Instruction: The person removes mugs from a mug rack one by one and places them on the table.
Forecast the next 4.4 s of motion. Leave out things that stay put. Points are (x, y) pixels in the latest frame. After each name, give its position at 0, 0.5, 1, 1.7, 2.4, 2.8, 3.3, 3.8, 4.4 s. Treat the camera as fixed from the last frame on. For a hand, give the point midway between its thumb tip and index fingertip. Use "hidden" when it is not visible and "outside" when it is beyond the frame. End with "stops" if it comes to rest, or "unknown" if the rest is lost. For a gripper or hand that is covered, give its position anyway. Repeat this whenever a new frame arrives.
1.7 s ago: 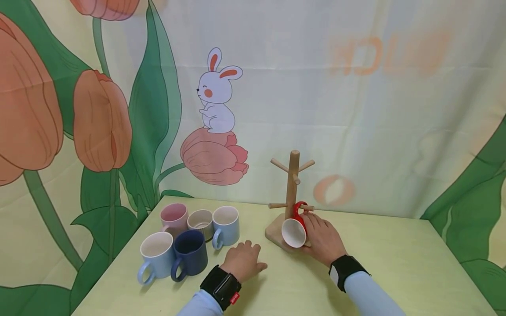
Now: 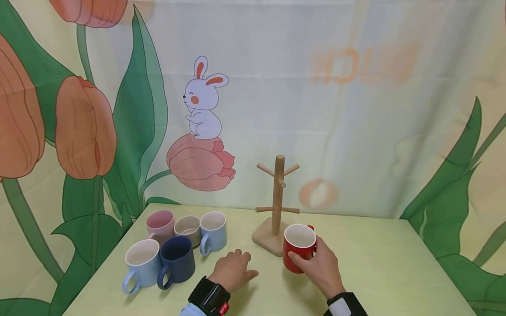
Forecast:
red mug with white interior: (300, 248) (293, 269) (285, 282) (280, 296) (286, 285) (279, 267) (259, 253) (238, 249) (218, 253)
left hand: (248, 255) (252, 252) (265, 250) (268, 263) (260, 266) (257, 259) (242, 253) (227, 252) (210, 255)
right hand: (288, 233) (282, 251) (276, 261) (271, 274) (282, 259) (288, 251) (299, 252) (300, 257) unknown

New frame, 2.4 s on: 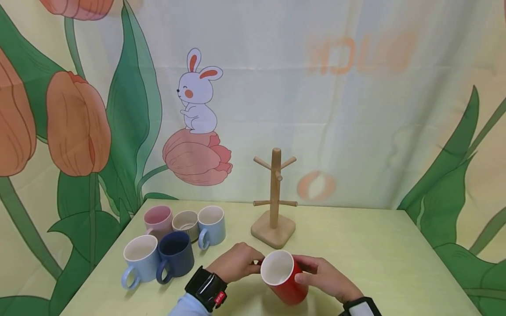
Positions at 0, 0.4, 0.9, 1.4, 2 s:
red mug with white interior: (284, 277) (277, 260) (257, 246) (236, 243) (216, 248)
left hand: (258, 259) (255, 253) (240, 247) (225, 246) (209, 249)
right hand: (280, 252) (286, 244) (297, 245) (298, 250) unknown

